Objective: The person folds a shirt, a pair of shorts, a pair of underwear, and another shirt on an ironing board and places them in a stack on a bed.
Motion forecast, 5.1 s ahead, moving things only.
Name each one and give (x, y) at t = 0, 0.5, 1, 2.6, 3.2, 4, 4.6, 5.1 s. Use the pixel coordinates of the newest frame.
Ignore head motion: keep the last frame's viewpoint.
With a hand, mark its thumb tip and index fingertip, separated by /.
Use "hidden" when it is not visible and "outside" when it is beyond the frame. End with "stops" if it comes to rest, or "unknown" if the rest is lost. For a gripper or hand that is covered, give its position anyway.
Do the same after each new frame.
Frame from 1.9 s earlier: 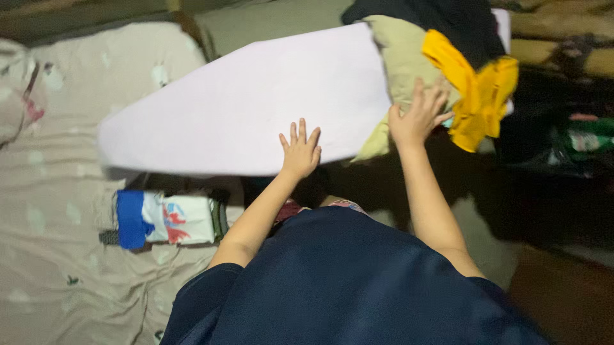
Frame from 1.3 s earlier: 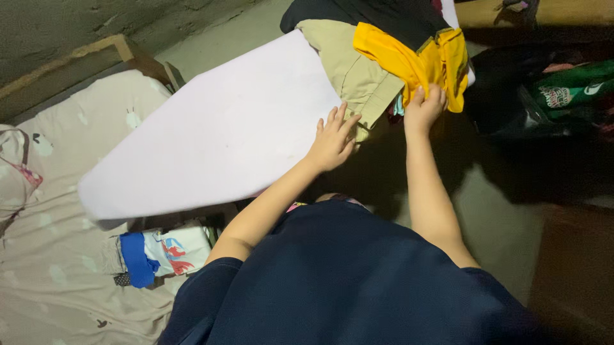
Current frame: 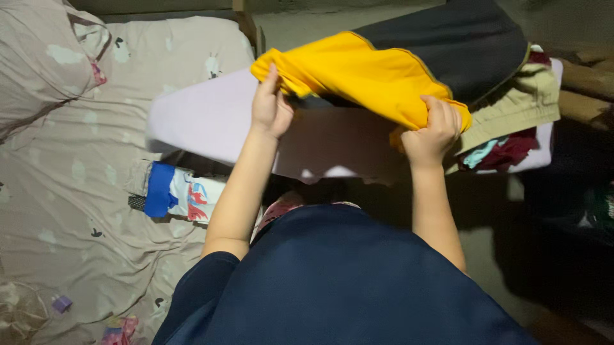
yellow and black t-shirt: (403, 65) (287, 82) (276, 83) outside (269, 83) (276, 79) (264, 10) (264, 52)
left hand: (270, 66)/(284, 56) (214, 98)/(220, 93) (296, 132)/(298, 107) (83, 0)/outside (146, 141)/(152, 135) (136, 99)/(145, 99) outside (93, 75)/(98, 75)
right hand: (413, 114)/(423, 100) (264, 143)/(261, 124) (326, 114)/(324, 100) (420, 15)/(423, 1) (397, 140)/(401, 136) (390, 98)/(392, 96) unknown

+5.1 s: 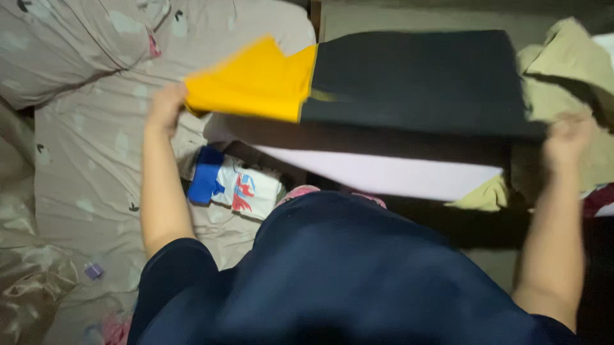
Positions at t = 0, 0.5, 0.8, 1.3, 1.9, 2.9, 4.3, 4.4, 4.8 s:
yellow and black t-shirt: (369, 84) (366, 105) (372, 110) (376, 111) (381, 111) (370, 115) (351, 120) stops
left hand: (184, 87)/(187, 87) (214, 130)/(212, 133) (275, 122)/(276, 118) (340, 109)/(340, 107) (351, 106)/(349, 102) (344, 149)/(334, 126) (235, 102)/(230, 98) (234, 99)/(231, 100) (239, 100)/(242, 107)
right hand: (558, 121)/(564, 108) (502, 157)/(510, 144) (486, 144)/(496, 126) (491, 126)/(491, 123) (490, 122)/(491, 119) (424, 139)/(441, 120) (287, 129)/(293, 105) (286, 119)/(294, 94) (285, 98)/(297, 88)

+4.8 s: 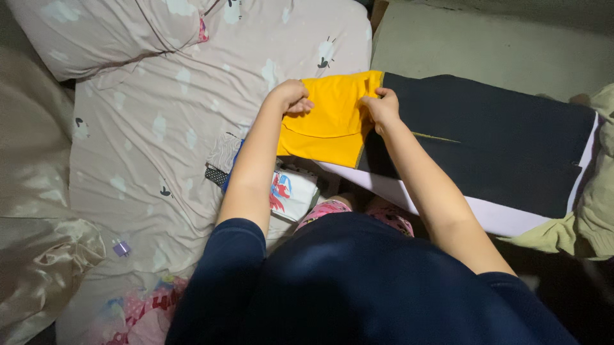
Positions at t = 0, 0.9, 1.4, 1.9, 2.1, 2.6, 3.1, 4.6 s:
yellow and black t-shirt: (432, 134) (435, 131) (435, 130) (432, 130) (432, 132) (425, 132) (425, 142) (446, 124)
left hand: (307, 93)/(308, 101) (293, 123)/(299, 115) (288, 124)/(298, 97) (304, 123)/(303, 103) (324, 137)/(323, 114) (294, 84)/(286, 84) (284, 69)/(280, 60) (309, 34)/(313, 28)
right hand: (363, 100)/(376, 89) (355, 150)/(348, 146) (355, 147)/(347, 139) (337, 150)/(335, 137) (327, 145)/(327, 122) (392, 156)/(398, 135) (521, 190)/(545, 176) outside

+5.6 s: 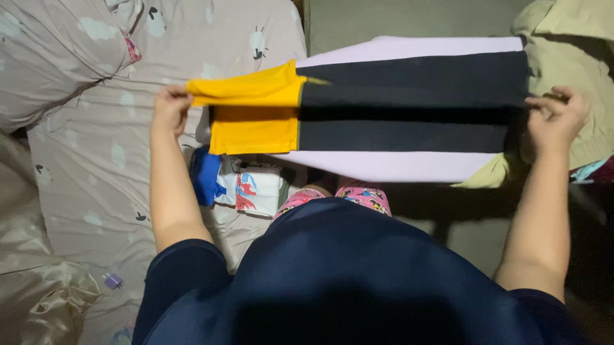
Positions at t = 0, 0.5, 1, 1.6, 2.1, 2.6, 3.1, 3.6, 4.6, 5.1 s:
yellow and black t-shirt: (363, 105) (359, 109) (375, 108) (378, 108) (382, 108) (381, 108) (370, 112) (382, 111) (387, 111) (371, 113)
left hand: (191, 99)/(184, 90) (224, 122)/(221, 113) (250, 101)/(247, 82) (264, 127)/(264, 113) (264, 118)/(253, 101) (285, 121)/(281, 102) (388, 135)/(390, 110) (425, 136)/(434, 111) (468, 103)/(464, 77) (447, 124)/(444, 82)
right hand: (540, 117)/(529, 108) (439, 122)/(430, 110) (319, 89)/(323, 63) (323, 114)/(326, 90) (332, 132)/(331, 106) (414, 136)/(416, 118) (407, 91)/(410, 68) (518, 105)/(543, 85) (490, 112)/(499, 86) (459, 120)/(459, 95)

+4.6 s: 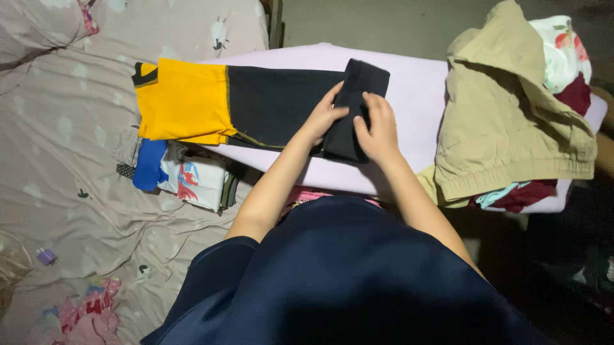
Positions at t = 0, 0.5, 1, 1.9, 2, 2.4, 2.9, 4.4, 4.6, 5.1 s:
yellow and black t-shirt: (267, 105) (260, 107) (259, 107) (261, 104) (260, 104) (228, 102) (222, 102) (224, 108) (202, 102) (202, 106)
left hand: (346, 109)/(348, 84) (333, 128)/(330, 86) (321, 146)/(338, 82) (351, 115)/(331, 95) (347, 101)/(327, 92) (277, 95)/(288, 100) (266, 118)/(255, 91) (286, 119)/(277, 98) (255, 99)/(264, 93) (224, 110)/(206, 85)
right hand: (358, 120)/(366, 95) (344, 125)/(345, 101) (343, 94)/(348, 67) (356, 118)/(362, 106) (350, 115)/(353, 100) (284, 114)/(283, 92) (275, 122)/(275, 98) (276, 139)/(295, 126) (239, 146)/(255, 121) (226, 146)/(229, 120)

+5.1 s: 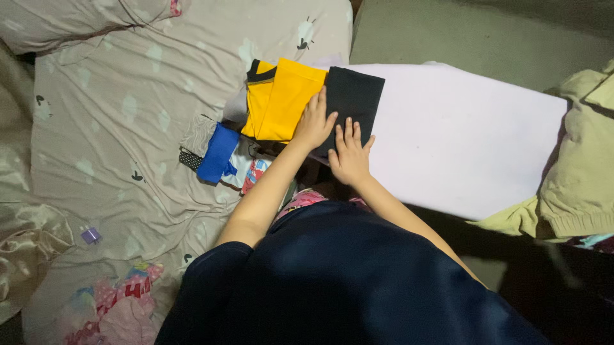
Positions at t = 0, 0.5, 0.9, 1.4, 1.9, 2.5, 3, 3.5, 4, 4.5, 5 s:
yellow and black t-shirt: (315, 107) (309, 110) (317, 109) (373, 120) (430, 129) (411, 120) (398, 114) (402, 127) (309, 185) (190, 139) (200, 151)
left hand: (335, 115)/(324, 87) (320, 151)/(334, 86) (313, 152)/(337, 85) (383, 153)/(391, 97) (390, 118)/(379, 101) (395, 116)/(400, 89) (400, 92)/(386, 66) (402, 113)/(388, 100) (283, 190)/(278, 186) (181, 175)/(179, 166) (246, 200)/(228, 184)
right hand: (330, 151)/(339, 125) (345, 101)/(358, 76) (340, 143)/(372, 121) (417, 149)/(427, 137) (454, 165)/(462, 150) (402, 117)/(409, 91) (421, 105)/(439, 83) (417, 166)/(441, 159) (320, 211)/(343, 173) (207, 134)/(201, 108) (270, 165)/(260, 151)

